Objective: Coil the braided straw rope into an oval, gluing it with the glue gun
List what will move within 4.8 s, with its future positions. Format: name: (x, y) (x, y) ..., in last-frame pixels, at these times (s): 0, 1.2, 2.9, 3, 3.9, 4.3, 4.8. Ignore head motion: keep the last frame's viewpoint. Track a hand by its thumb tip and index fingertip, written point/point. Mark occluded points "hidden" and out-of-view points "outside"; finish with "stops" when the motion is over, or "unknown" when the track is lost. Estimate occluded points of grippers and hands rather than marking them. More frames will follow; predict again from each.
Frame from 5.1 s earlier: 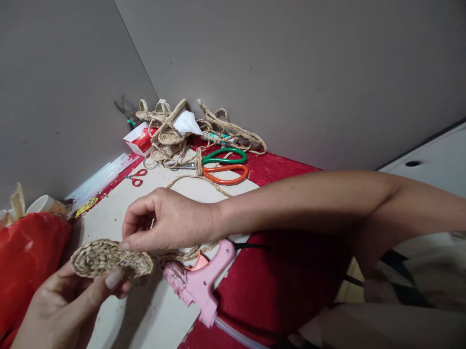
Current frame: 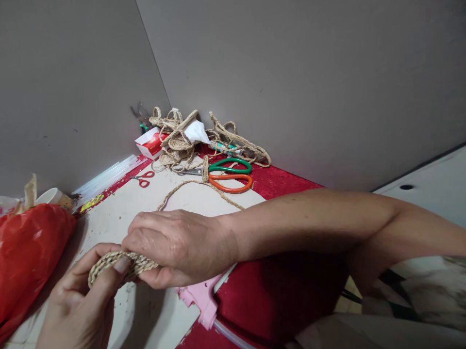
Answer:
oval coil of braided straw rope: (125, 266) (121, 277) (122, 277) (113, 274) (103, 265) (102, 261) (118, 252)
left hand: (127, 258)/(122, 254) (119, 267)/(118, 260) unknown
right hand: (142, 263)/(123, 254) (140, 274)/(120, 263) (142, 268)/(124, 269) (135, 281)/(116, 262) (133, 269)/(115, 248) (127, 241)/(121, 235) (129, 241)/(133, 243)

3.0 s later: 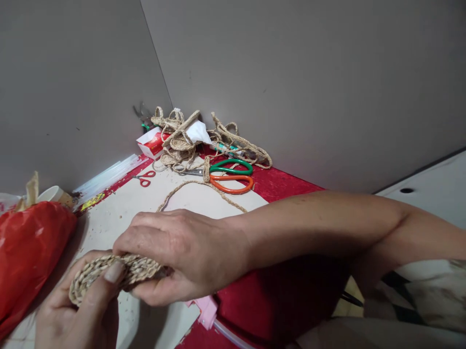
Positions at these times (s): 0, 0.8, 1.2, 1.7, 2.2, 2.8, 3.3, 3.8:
oval coil of braided straw rope: (115, 272) (104, 263) (103, 259) (119, 251) (100, 234) (106, 232) (82, 229) (115, 236)
pink hot glue gun: (204, 305) (204, 305) (204, 305) (204, 305) (191, 299) (179, 225) (238, 173) hidden
right hand: (136, 279)/(117, 260) (134, 267)/(117, 246) (130, 239)/(123, 233) (131, 239)/(134, 241) (221, 283)/(205, 277) (191, 247)/(170, 246) (212, 193)/(209, 199) unknown

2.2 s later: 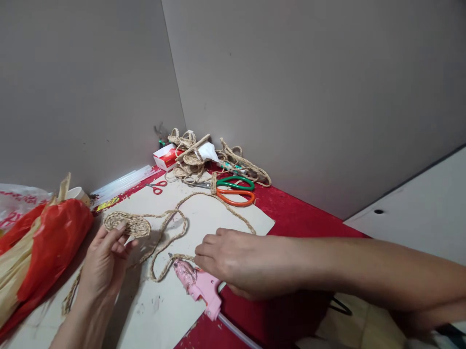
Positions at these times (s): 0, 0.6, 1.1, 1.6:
oval coil of braided straw rope: (127, 225) (133, 224) (114, 220) (142, 227)
pink hot glue gun: (203, 286) (204, 214) (247, 182) hidden
left hand: (131, 224)/(119, 231) (138, 227)/(120, 234) (123, 221)/(111, 220) (146, 229)/(134, 237)
right hand: (227, 279)/(213, 274) (208, 237)/(190, 236) (225, 197)/(221, 203) unknown

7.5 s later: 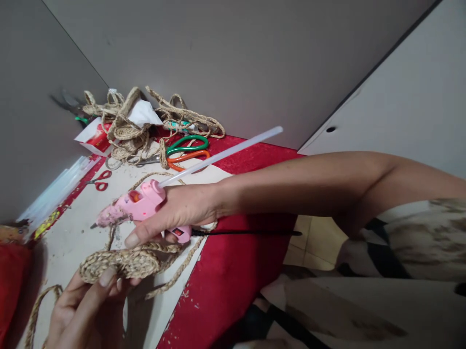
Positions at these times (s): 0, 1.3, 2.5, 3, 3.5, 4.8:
oval coil of braided straw rope: (120, 265) (95, 232) (53, 286) (52, 283) (65, 281) (50, 278)
pink hot glue gun: (137, 206) (132, 188) (134, 236) (138, 237) (139, 231) (139, 230)
right hand: (122, 267)/(147, 246) (135, 233)/(150, 216) (131, 283)/(152, 246) (129, 278)/(165, 243) (137, 277)/(166, 240) (138, 279)/(168, 244)

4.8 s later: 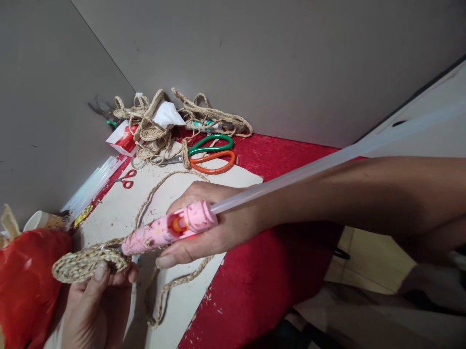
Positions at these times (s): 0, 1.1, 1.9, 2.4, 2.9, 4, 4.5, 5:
oval coil of braided straw rope: (91, 264) (89, 258) (57, 280) (32, 310) (43, 303) (66, 281) (70, 277) (70, 278)
pink hot glue gun: (169, 229) (169, 235) (195, 272) stops
left hand: (116, 259)/(105, 261) (103, 254)/(103, 246) (91, 263)/(92, 274) (80, 290)/(80, 284) (90, 280)/(85, 278) (95, 265)/(94, 269) (96, 264)/(91, 272) (94, 262)/(86, 263)
right hand: (170, 277)/(197, 245) (169, 278)/(204, 242) (217, 280)/(198, 256) (108, 264)/(106, 256) (103, 276)/(137, 252) (100, 276)/(132, 252) (101, 278)/(133, 253) (116, 260)/(126, 261)

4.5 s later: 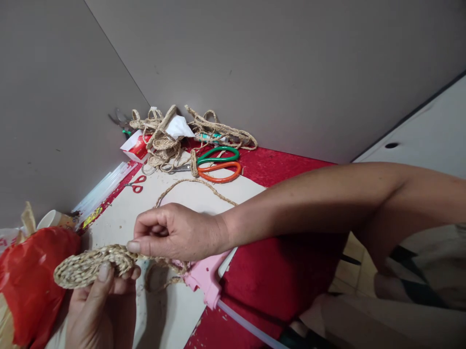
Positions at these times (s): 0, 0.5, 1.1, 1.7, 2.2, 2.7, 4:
oval coil of braided straw rope: (94, 267) (93, 268) (65, 277) (93, 266) (127, 299) (129, 296) (143, 291)
left hand: (114, 258)/(108, 265) (112, 256)/(104, 257) (87, 253)/(72, 239) (37, 308)/(61, 276) (119, 287)/(139, 263) (117, 289)/(134, 270) (133, 284)/(144, 274)
right hand: (122, 268)/(149, 250) (135, 255)/(140, 258) (120, 263)/(118, 256) (133, 256)/(136, 242) (160, 268)/(153, 264) (158, 264)/(154, 261) (165, 270)/(162, 264)

